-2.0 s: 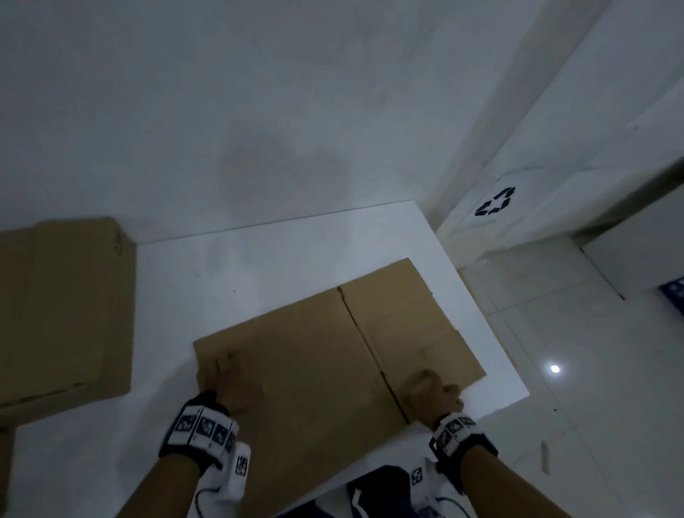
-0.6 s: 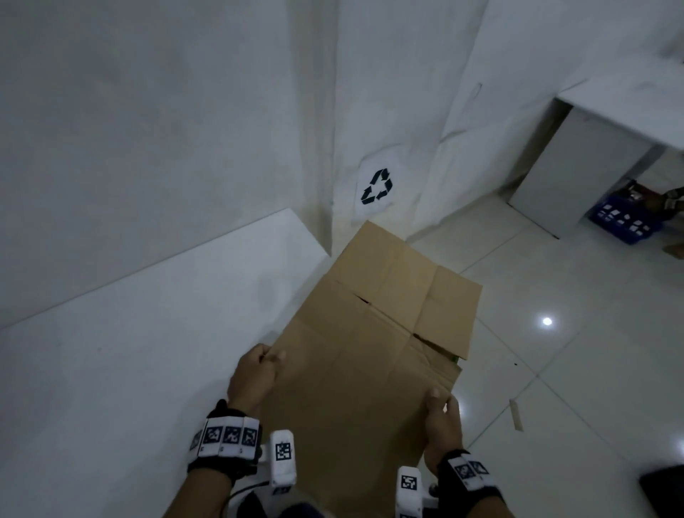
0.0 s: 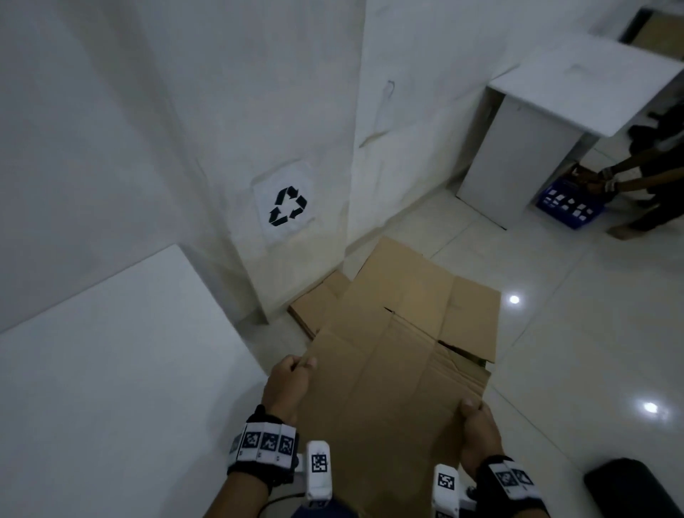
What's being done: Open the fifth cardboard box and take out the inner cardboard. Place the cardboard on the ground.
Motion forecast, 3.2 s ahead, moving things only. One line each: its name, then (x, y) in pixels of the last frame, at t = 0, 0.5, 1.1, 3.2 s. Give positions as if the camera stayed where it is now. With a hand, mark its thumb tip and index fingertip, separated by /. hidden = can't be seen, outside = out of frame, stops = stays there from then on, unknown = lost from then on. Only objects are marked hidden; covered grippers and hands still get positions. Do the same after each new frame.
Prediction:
flattened brown cardboard box: (398, 379) (429, 262) (392, 290) (371, 286)
left hand: (312, 358)/(312, 372) (353, 295)/(353, 303) (370, 355)/(371, 352) unknown
right hand: (466, 401)/(463, 400) (474, 314)/(472, 315) (420, 303)/(414, 303) unknown

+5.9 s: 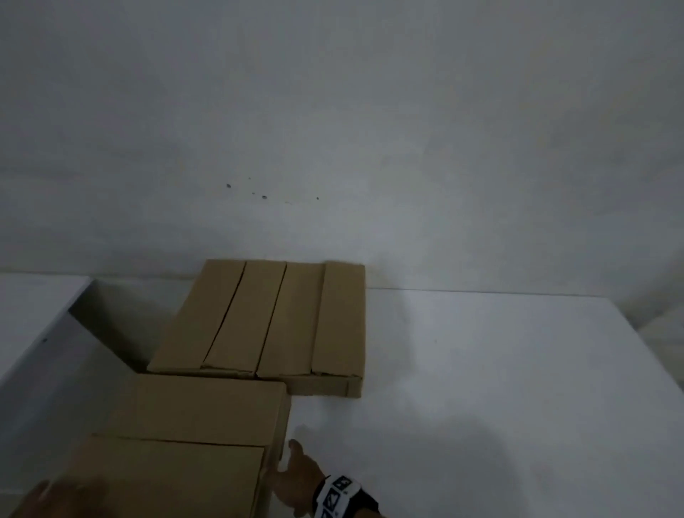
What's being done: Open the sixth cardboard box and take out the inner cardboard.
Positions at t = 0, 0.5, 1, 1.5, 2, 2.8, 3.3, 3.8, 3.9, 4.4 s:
brown cardboard box with red print inside: hidden hidden hidden (544, 445) (532, 444) (564, 447) (529, 464) (529, 457) (533, 468) (527, 467)

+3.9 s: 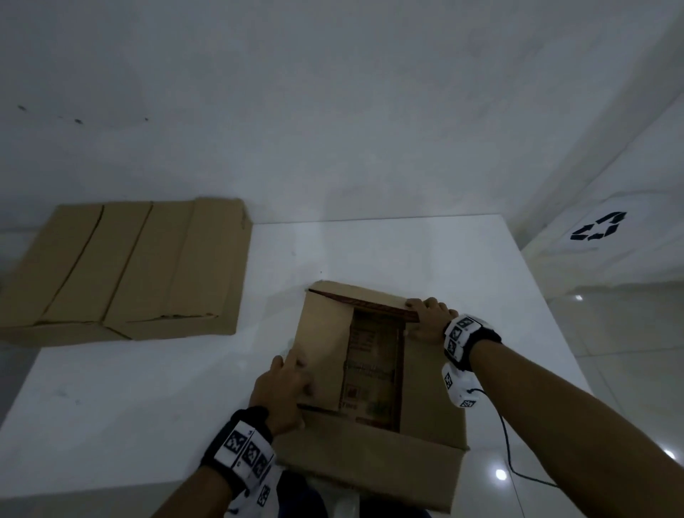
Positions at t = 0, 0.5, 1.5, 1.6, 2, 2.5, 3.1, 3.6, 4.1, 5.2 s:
brown cardboard box with red print inside: (374, 379) (371, 379) (373, 377) (372, 378) (370, 379) (377, 384) (410, 384) (431, 372) (466, 388) (393, 365)
left hand: (305, 422)/(311, 391) (338, 379)/(339, 373) (277, 367)/(278, 336) (296, 365)/(287, 338) (297, 361)/(296, 352) (310, 336)/(295, 316) (358, 278)/(351, 285) (340, 259)/(338, 261) (365, 261)/(362, 264) (308, 267)/(308, 275)
right hand: (406, 332)/(408, 304) (431, 413)/(422, 402) (495, 398)/(493, 380) (463, 389)/(482, 375) (449, 388)/(455, 370) (470, 396)/(457, 377) (477, 378)/(487, 355) (378, 324)/(380, 315) (370, 293)/(367, 288) (502, 341)/(544, 309)

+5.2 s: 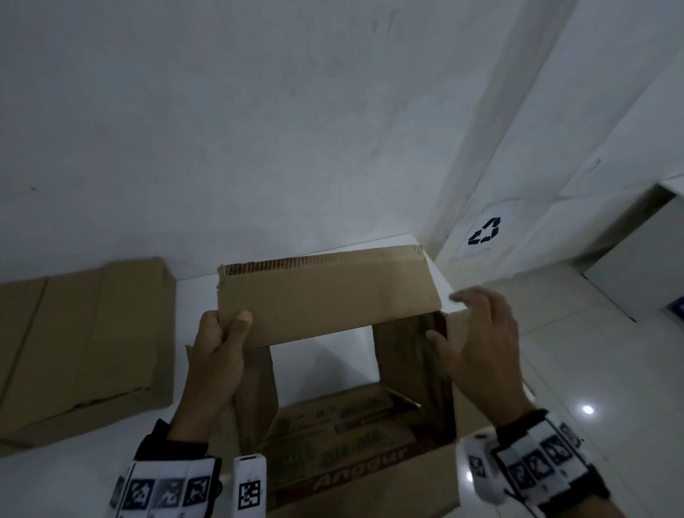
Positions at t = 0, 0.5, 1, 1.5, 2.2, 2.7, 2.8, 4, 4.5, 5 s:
brown cardboard box with red print inside: (342, 385) (401, 353) (334, 381) (342, 397) (339, 387) (338, 385) (339, 385) (343, 386) (333, 388) (341, 398)
left hand: (244, 311)/(246, 318) (296, 298)/(297, 300) (239, 376)/(244, 362) (218, 476)/(244, 449) (291, 443)/(254, 383) (292, 451)/(254, 382) (291, 451)/(254, 382) (296, 439)/(251, 378) (285, 353)/(270, 327) (291, 352)/(286, 350)
right hand: (428, 338)/(451, 304) (498, 278)/(494, 278) (410, 359)/(398, 320) (383, 427)/(382, 430) (290, 448)/(292, 396) (351, 408)/(370, 368) (352, 408)/(370, 369) (414, 376)/(425, 350) (391, 436)/(400, 424) (372, 456)/(377, 463)

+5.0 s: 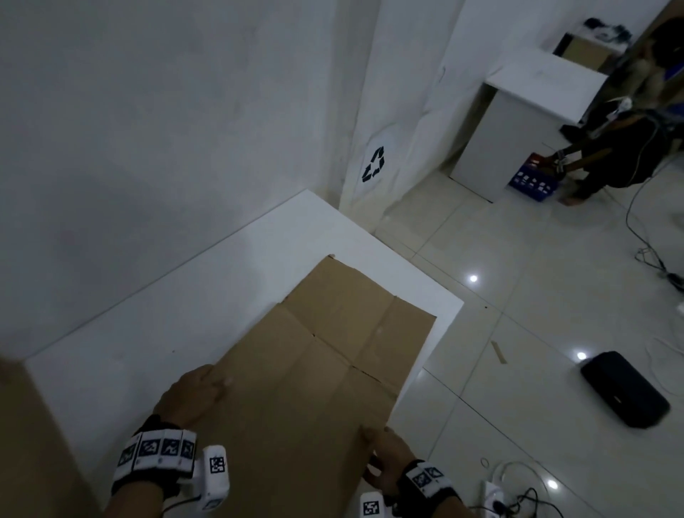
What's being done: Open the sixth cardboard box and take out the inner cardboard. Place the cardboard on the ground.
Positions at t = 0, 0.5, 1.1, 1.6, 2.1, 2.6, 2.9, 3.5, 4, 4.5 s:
brown cardboard box with red print inside: (310, 395) (380, 372) (524, 303) (535, 237) (494, 231) (430, 274) (403, 272) (402, 264) stops
left hand: (234, 376)/(226, 375) (309, 362)/(310, 368) (461, 303)/(463, 305) (484, 245)/(491, 243) (473, 259)/(479, 254) (434, 307)/(432, 301) (411, 309)/(411, 297) (416, 293)/(405, 295) (463, 263)/(455, 266) unknown
right hand: (360, 429)/(366, 430) (438, 369)/(432, 371) (571, 308)/(565, 304) (568, 245)/(563, 239) (509, 231)/(502, 226) (447, 268)/(438, 266) (426, 273)/(419, 269) (445, 264)/(439, 259) (504, 233)/(497, 235) unknown

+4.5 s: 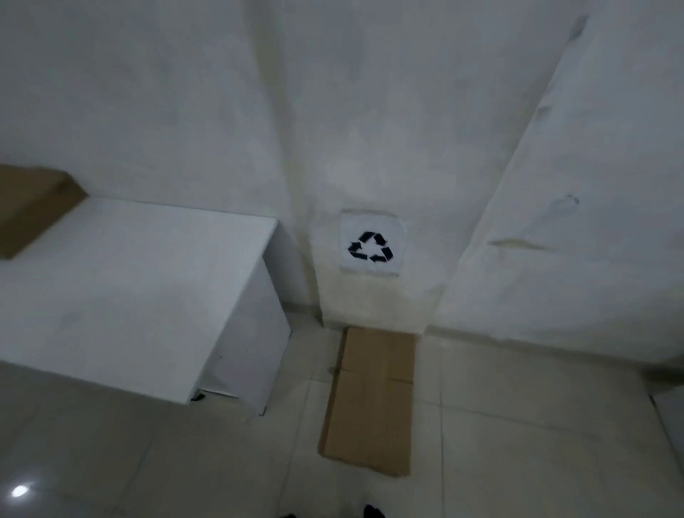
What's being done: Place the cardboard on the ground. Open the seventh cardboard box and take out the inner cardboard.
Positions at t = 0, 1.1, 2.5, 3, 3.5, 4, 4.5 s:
closed brown cardboard box: (32, 203) (32, 203) (32, 203) (32, 203) (15, 211) (30, 224) (57, 251)

